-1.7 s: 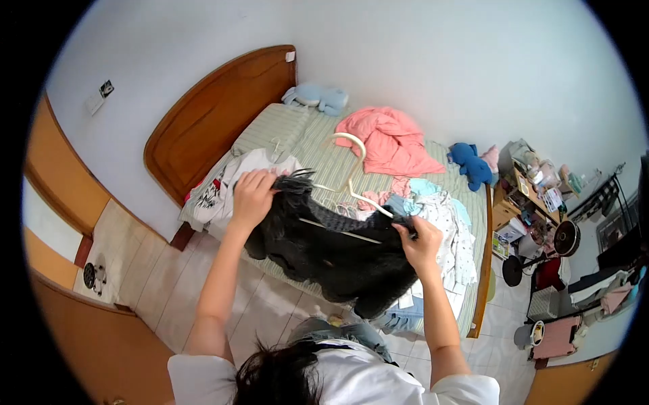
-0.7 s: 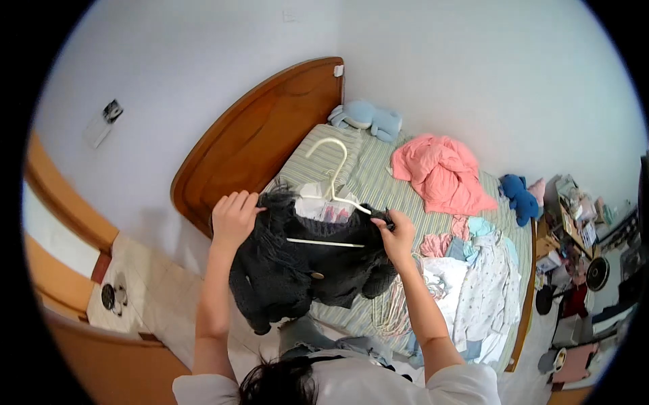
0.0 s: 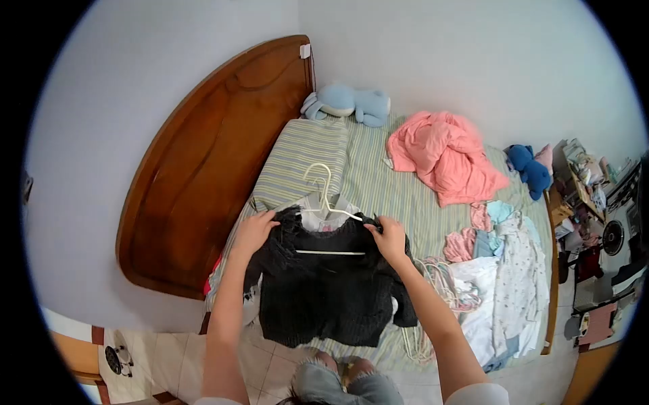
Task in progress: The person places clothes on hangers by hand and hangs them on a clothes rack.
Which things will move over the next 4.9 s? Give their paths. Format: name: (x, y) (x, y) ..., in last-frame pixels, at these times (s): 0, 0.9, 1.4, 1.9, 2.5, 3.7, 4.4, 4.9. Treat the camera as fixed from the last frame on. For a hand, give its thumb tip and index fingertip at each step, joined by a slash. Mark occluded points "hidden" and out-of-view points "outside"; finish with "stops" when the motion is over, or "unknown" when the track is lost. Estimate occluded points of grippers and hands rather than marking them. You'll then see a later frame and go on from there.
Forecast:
left hand: (277, 222)/(272, 217) (291, 208)/(286, 204) (310, 221)/(310, 211) (402, 287)/(410, 279) (392, 308)/(392, 303) (505, 357)/(508, 353) (499, 326)/(498, 317) (501, 319)/(495, 313)
right hand: (364, 225)/(380, 227) (350, 217)/(353, 209) (380, 234)/(389, 224) (391, 303)/(409, 289) (394, 312)/(393, 309) (506, 360)/(507, 353) (512, 325)/(516, 316) (509, 330)/(513, 318)

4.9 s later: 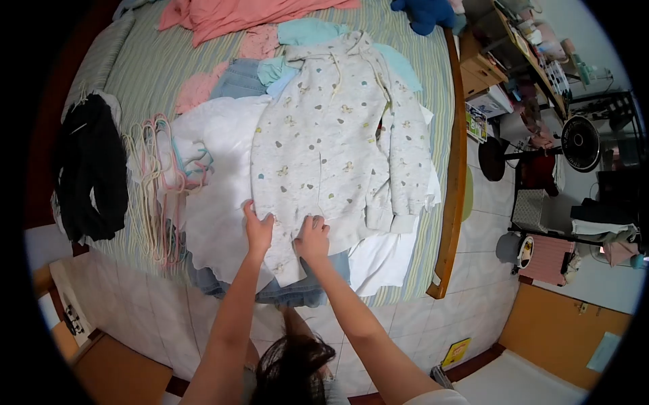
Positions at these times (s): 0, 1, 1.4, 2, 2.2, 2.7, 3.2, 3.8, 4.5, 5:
white patterned hoodie: (335, 152) (269, 207) (276, 202) (282, 212) (281, 213) (292, 201) (292, 201) (292, 201) (292, 201) (301, 197)
cream plastic hanger: hidden hidden hidden (149, 184) (149, 182) (141, 185) (215, 122) (336, 170) (345, 158) (354, 185)
left hand: (268, 216)/(253, 202) (183, 258)/(184, 247) (194, 238)/(193, 233) (146, 180)/(149, 172) (150, 183)/(151, 176) (142, 172)/(143, 162) (252, 100)/(262, 85) (374, 156)/(401, 148) (317, 97)/(300, 86) (269, 127)/(265, 139)
right hand: (299, 241)/(309, 219) (215, 347)/(202, 333) (225, 286)/(221, 279) (226, 181)/(226, 179) (208, 192)/(208, 189) (164, 212)/(167, 187) (226, 184)/(230, 158) (326, 210)/(314, 190) (343, 208)/(347, 172) (396, 232)/(379, 190)

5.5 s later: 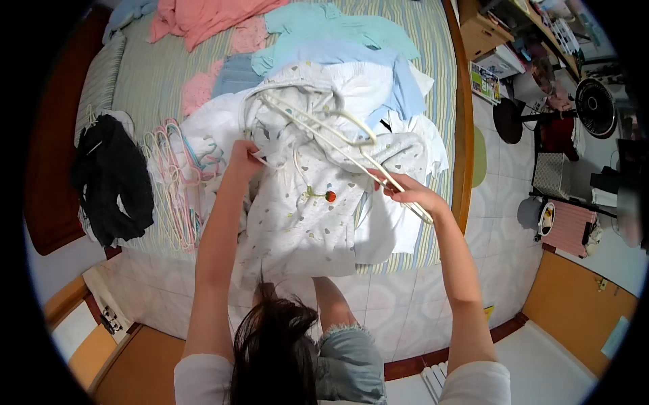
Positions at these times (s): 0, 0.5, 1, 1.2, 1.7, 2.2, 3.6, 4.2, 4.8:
white patterned hoodie: (309, 182) (232, 250) hidden hidden hidden hidden hidden hidden hidden
cream plastic hanger: (350, 147) (583, 241) hidden hidden hidden hidden hidden hidden hidden
left hand: (255, 143)/(259, 139) (82, 75)/(119, 47) unknown
right hand: (394, 200)/(372, 171) (531, 394)/(433, 293) unknown

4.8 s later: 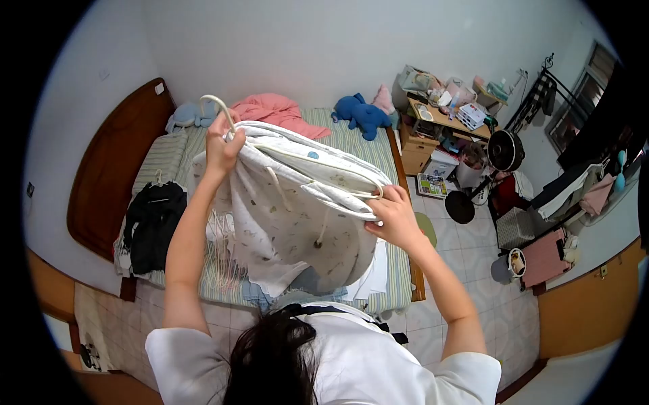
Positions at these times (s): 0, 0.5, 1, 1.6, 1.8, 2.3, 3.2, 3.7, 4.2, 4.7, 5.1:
white patterned hoodie: (299, 202) (325, 193) (326, 196) (298, 211) (293, 212) (294, 205) (289, 192) (289, 190) (297, 188) (308, 191) (311, 200)
cream plastic hanger: (235, 137) (270, 152) (288, 141) (269, 146) (263, 148) (264, 156) (268, 127) (274, 116) (309, 115) (327, 113) (315, 132)
left hand: (242, 132)/(237, 125) (276, 146)/(271, 137) (292, 137)/(284, 131) (272, 143)/(259, 136) (264, 145)/(253, 141) (267, 151)/(253, 143) (271, 120)/(256, 118) (233, 118)/(237, 118) (214, 122)/(220, 120) (212, 141)/(216, 141) (246, 143)/(247, 139)
right hand: (370, 224)/(370, 208) (396, 178)/(393, 159) (374, 152)/(386, 121) (379, 191)/(373, 196) (368, 193)/(357, 199) (353, 180)/(349, 151) (319, 154)/(333, 147) (322, 138)/(339, 135) (350, 137)/(364, 137) (369, 142)/(378, 143) (357, 149)/(365, 147)

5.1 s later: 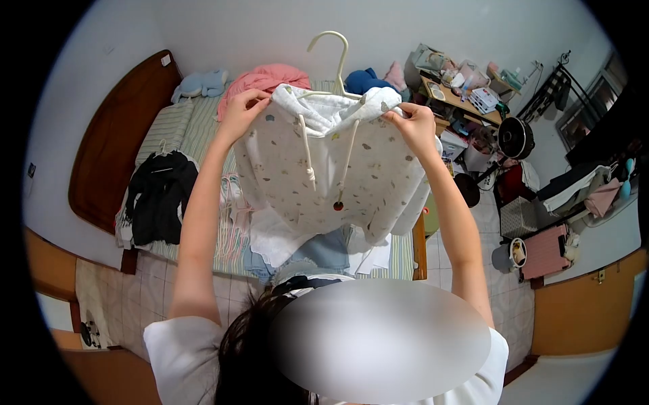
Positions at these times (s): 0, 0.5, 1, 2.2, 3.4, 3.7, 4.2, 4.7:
white patterned hoodie: (333, 162) (327, 167) (313, 172) (278, 254) (164, 196) (161, 195) (181, 193) (185, 189)
cream plastic hanger: (342, 93) (334, 92) (328, 89) (235, 112) (165, 137) (170, 143) (182, 140) (184, 140)
left hand: (268, 100)/(267, 97) (259, 114)/(261, 102) (240, 109)/(238, 104) (130, 227)/(118, 229) (117, 171)/(113, 159) (131, 167)/(129, 153) (153, 158)/(150, 153) (162, 153)/(158, 148)
right hand: (384, 113)/(391, 112) (377, 116)/(388, 116) (383, 124)/(391, 118) (320, 126)/(325, 108) (205, 147)/(214, 138) (203, 153)/(211, 145) (205, 147)/(211, 141) (202, 145)/(208, 134)

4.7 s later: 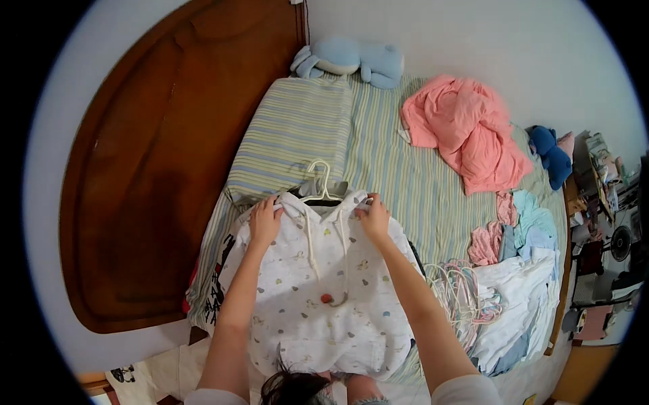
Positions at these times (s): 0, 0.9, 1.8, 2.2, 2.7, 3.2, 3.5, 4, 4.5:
black knit cardigan: (314, 200) (314, 200) (270, 219) (246, 238) (157, 401) hidden hidden hidden hidden
white patterned hoodie: (319, 283) (320, 285) (321, 296) (322, 313) outside hidden hidden hidden hidden
cream plastic hanger: (318, 192) (321, 195) (318, 215) (306, 242) outside hidden hidden hidden hidden
cream plastic hanger: (326, 196) (323, 204) (321, 221) (313, 238) (340, 384) hidden hidden hidden hidden
white printed top with grey collar: (218, 283) (218, 283) (227, 273) (213, 283) (160, 334) outside outside outside (140, 395)
cream plastic hanger: (315, 186) (319, 192) (319, 209) (309, 221) (320, 331) hidden hidden hidden hidden
left hand: (281, 209)/(274, 199) (312, 202)/(323, 204) (310, 209)/(321, 209) (305, 222)/(314, 223) (318, 364)/(333, 343) unknown
right hand: (356, 212)/(367, 197) (348, 222)/(367, 199) (354, 247)/(365, 219) (360, 268)/(368, 230) unknown

